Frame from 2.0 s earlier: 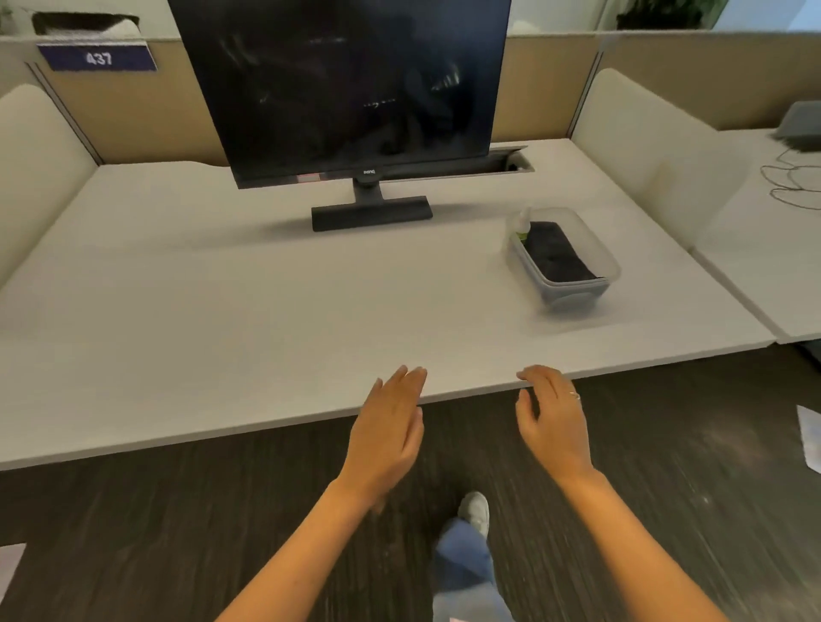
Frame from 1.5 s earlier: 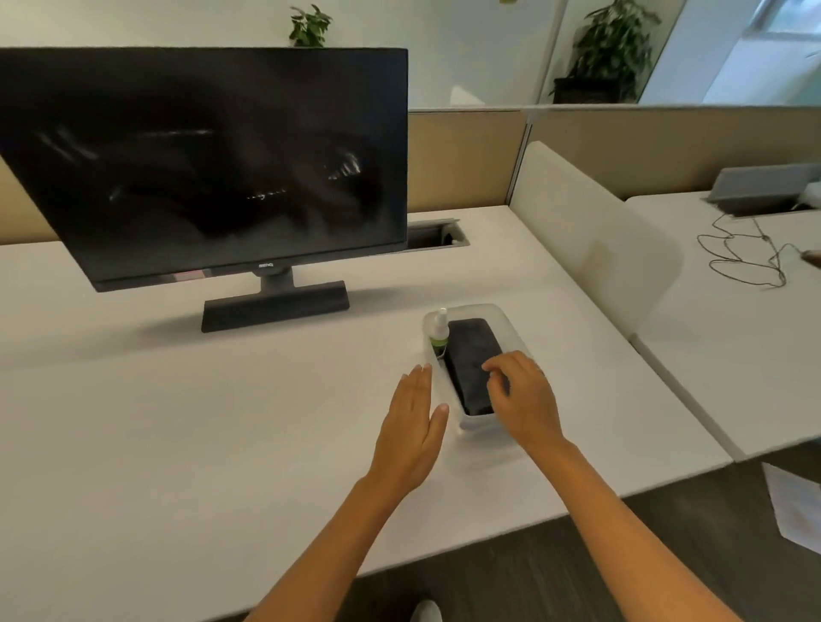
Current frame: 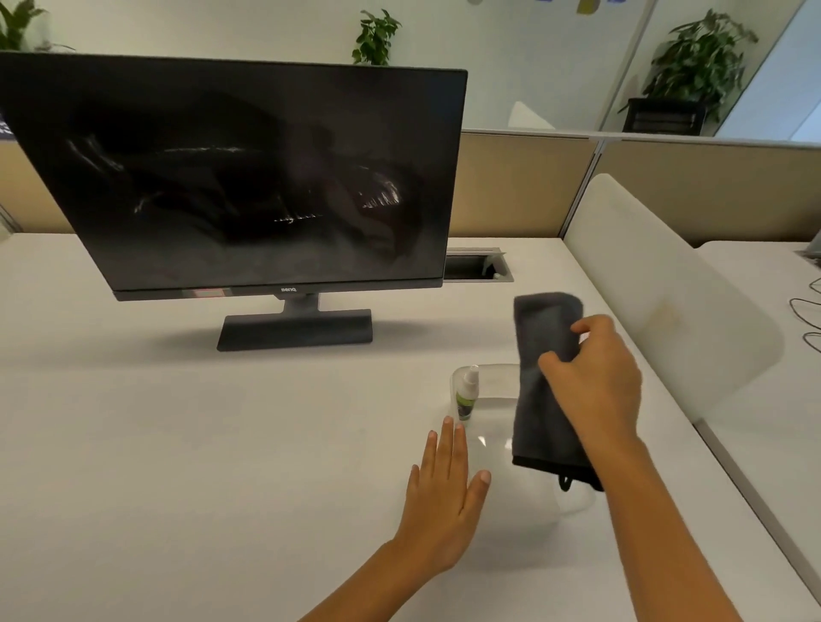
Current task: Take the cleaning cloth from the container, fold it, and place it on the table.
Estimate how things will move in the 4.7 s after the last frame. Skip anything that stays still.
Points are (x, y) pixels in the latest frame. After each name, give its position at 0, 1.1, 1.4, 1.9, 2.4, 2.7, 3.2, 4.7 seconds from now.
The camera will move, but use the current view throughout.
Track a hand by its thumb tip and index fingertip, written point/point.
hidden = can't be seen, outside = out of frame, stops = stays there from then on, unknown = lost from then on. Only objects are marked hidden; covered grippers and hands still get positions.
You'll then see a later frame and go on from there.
gray cleaning cloth: (549, 385) (199, 463) (215, 467) (240, 477) (240, 479) (241, 481) (239, 478) (249, 482)
left hand: (488, 470)/(449, 420) (201, 448)/(202, 416) (173, 444)/(172, 418) (209, 466)/(199, 423) (229, 470)/(216, 435) (208, 461)/(197, 451) (197, 451)/(185, 460) (246, 462)/(244, 425)
right hand: (545, 349)/(573, 328) (207, 422)/(244, 414) (256, 451)/(261, 438) (292, 446)/(305, 415) (255, 459)/(281, 420) (269, 468)/(282, 442) (273, 478)/(276, 458) (257, 447)/(285, 409)

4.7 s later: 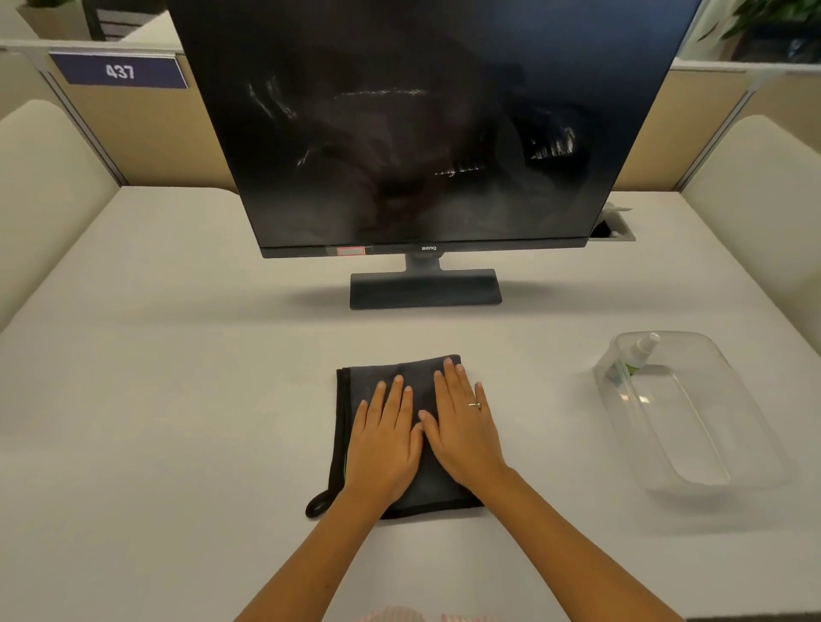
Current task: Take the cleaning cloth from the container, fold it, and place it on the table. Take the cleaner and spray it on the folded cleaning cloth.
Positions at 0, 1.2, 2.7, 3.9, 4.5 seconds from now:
small white spray bottle with green label: (635, 357) (643, 362) (509, 373) (495, 402) (504, 414)
right hand: (424, 407)/(441, 370) (636, 348)/(645, 343) (517, 320)/(486, 344) (480, 358)/(474, 372) (477, 382)/(445, 369)

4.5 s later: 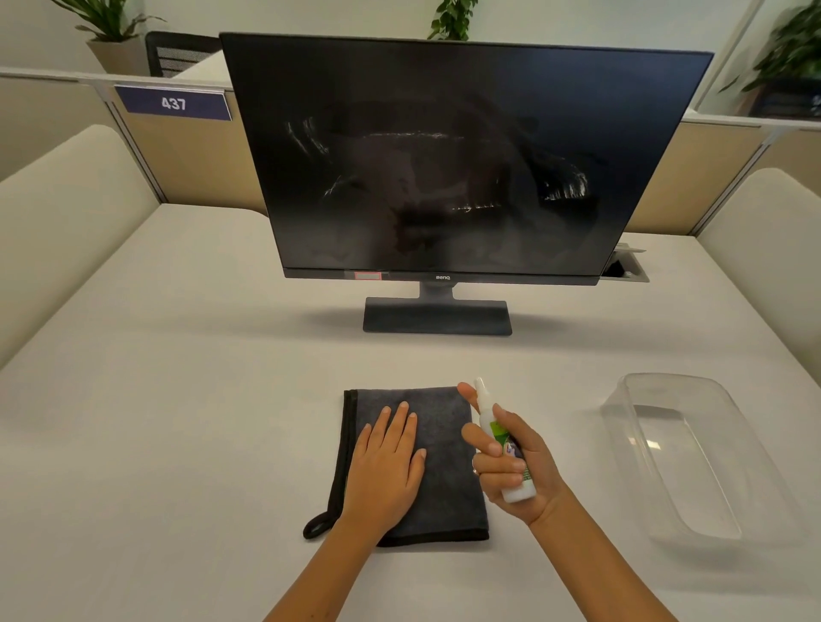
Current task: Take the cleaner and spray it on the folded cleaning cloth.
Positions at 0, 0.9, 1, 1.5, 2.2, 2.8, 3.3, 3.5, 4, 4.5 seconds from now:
small white spray bottle with green label: (505, 445) (462, 430) (461, 432) (464, 455) (451, 410) (465, 467) (484, 402) (497, 425) (445, 396) (445, 422)
left hand: (423, 446)/(410, 407) (420, 446)/(409, 411) (416, 447)/(406, 417) (387, 440)/(386, 405) (379, 441)/(374, 406) (374, 441)/(371, 407) (379, 441)/(371, 406) (377, 440)/(370, 406) stops
right hand: (480, 412)/(450, 397) (445, 435)/(446, 388) (446, 436)/(445, 388) (448, 462)/(441, 412) (435, 409)/(427, 371) (450, 464)/(436, 417) (466, 406)/(468, 363) (477, 425)/(478, 381) (432, 398)/(427, 360) (434, 422)/(427, 384)

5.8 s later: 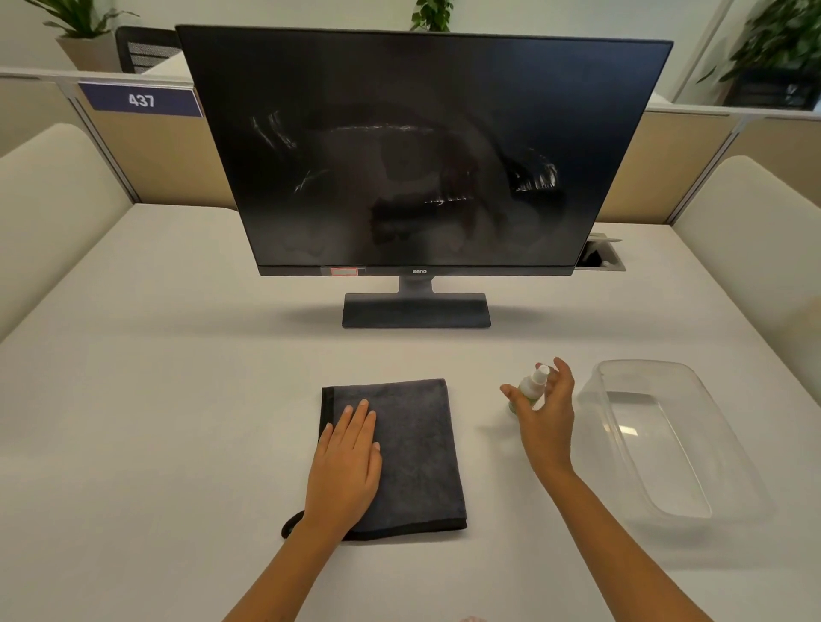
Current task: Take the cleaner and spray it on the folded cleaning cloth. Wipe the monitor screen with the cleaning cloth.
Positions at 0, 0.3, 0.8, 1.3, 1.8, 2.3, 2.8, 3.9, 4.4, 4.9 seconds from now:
gray cleaning cloth: (389, 458) (389, 458) (389, 458) (391, 457) (378, 442) (318, 330) (279, 137) (289, 189) (265, 120) (287, 183)
left hand: (377, 442)/(369, 408) (377, 441)/(369, 408) (377, 441)/(369, 407) (377, 441)/(369, 407) (340, 435)/(359, 409) (217, 265)/(213, 230) (157, 25)/(172, 8) (170, 16)/(198, 19) (157, 15)/(197, 23) (160, 16)/(197, 28)
right hand: (505, 382)/(546, 358) (508, 383)/(547, 357) (442, 435)/(448, 417) (430, 428)/(443, 432) (405, 400)/(401, 405) (324, 282)/(354, 293) (256, 116)/(267, 106) (247, 190)/(242, 127) (208, 119)/(189, 38) (240, 186)/(223, 126)

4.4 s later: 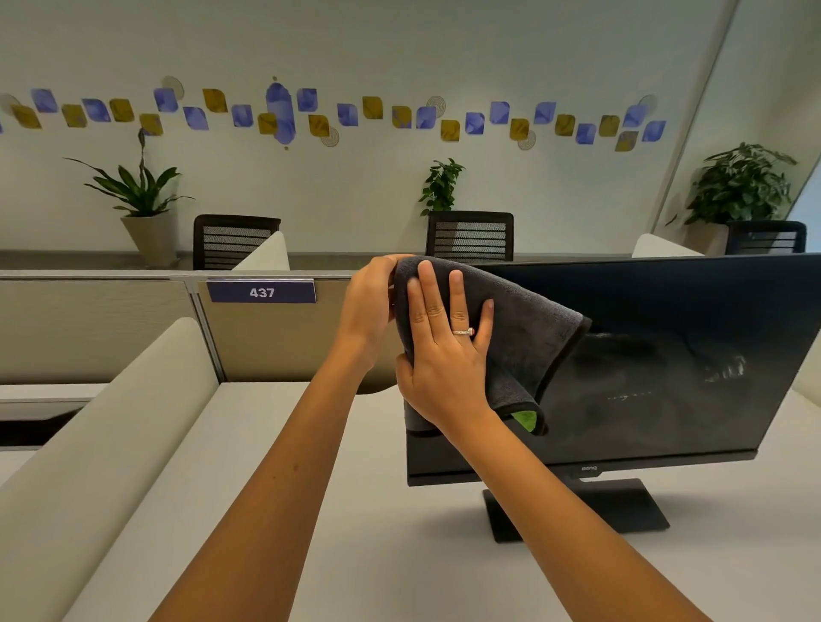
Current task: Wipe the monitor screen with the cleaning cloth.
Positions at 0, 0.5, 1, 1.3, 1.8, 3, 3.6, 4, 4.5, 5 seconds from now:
gray cleaning cloth: (488, 346) (485, 399) (480, 371) (481, 359) (583, 353) (557, 339) (717, 335) (634, 333) (610, 335) (747, 339)
left hand: (390, 261)/(420, 262) (392, 261)/(417, 265) (395, 263)/(417, 267) (401, 261)/(424, 265) (398, 257)/(420, 263) (398, 259)/(424, 263) (400, 261)/(422, 263) (405, 261)/(430, 261) (486, 279)/(470, 244) (568, 287)/(553, 247)
right hand: (409, 341)/(417, 277) (420, 399)/(419, 345) (410, 355)/(418, 299) (415, 340)/(420, 284) (523, 338)/(547, 277) (483, 338)/(488, 270) (641, 321)/(695, 257) (555, 333)/(587, 262) (537, 339)/(553, 267) (676, 319)/(728, 260)

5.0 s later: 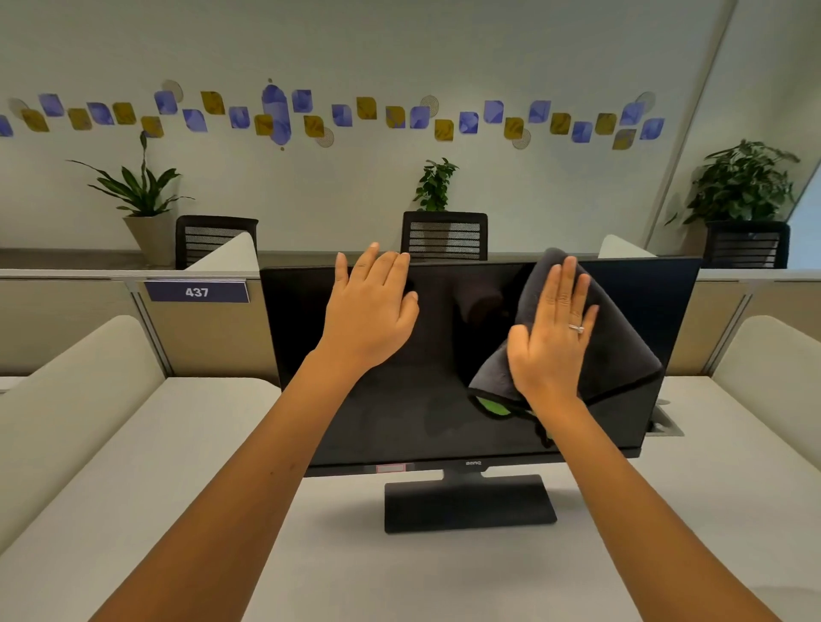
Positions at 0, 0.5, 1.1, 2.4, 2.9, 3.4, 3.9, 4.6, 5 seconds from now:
gray cleaning cloth: (567, 341) (552, 334) (484, 341) (664, 336) (574, 339) (647, 335) (679, 351) (676, 338) (623, 333)
left hand: (409, 290)/(402, 252) (405, 296)/(404, 258) (405, 294)/(407, 257) (479, 286)/(465, 257) (489, 297)/(483, 259) (486, 300)/(483, 256) (488, 302)/(485, 257) (490, 306)/(486, 259) (491, 309)/(485, 258)
right hand: (525, 321)/(565, 265) (490, 324)/(521, 265) (430, 333)/(438, 272) (609, 317)/(650, 264) (512, 333)/(525, 270) (596, 322)/(620, 263) (625, 331)/(672, 283) (637, 305)/(677, 256) (560, 322)/(584, 259)

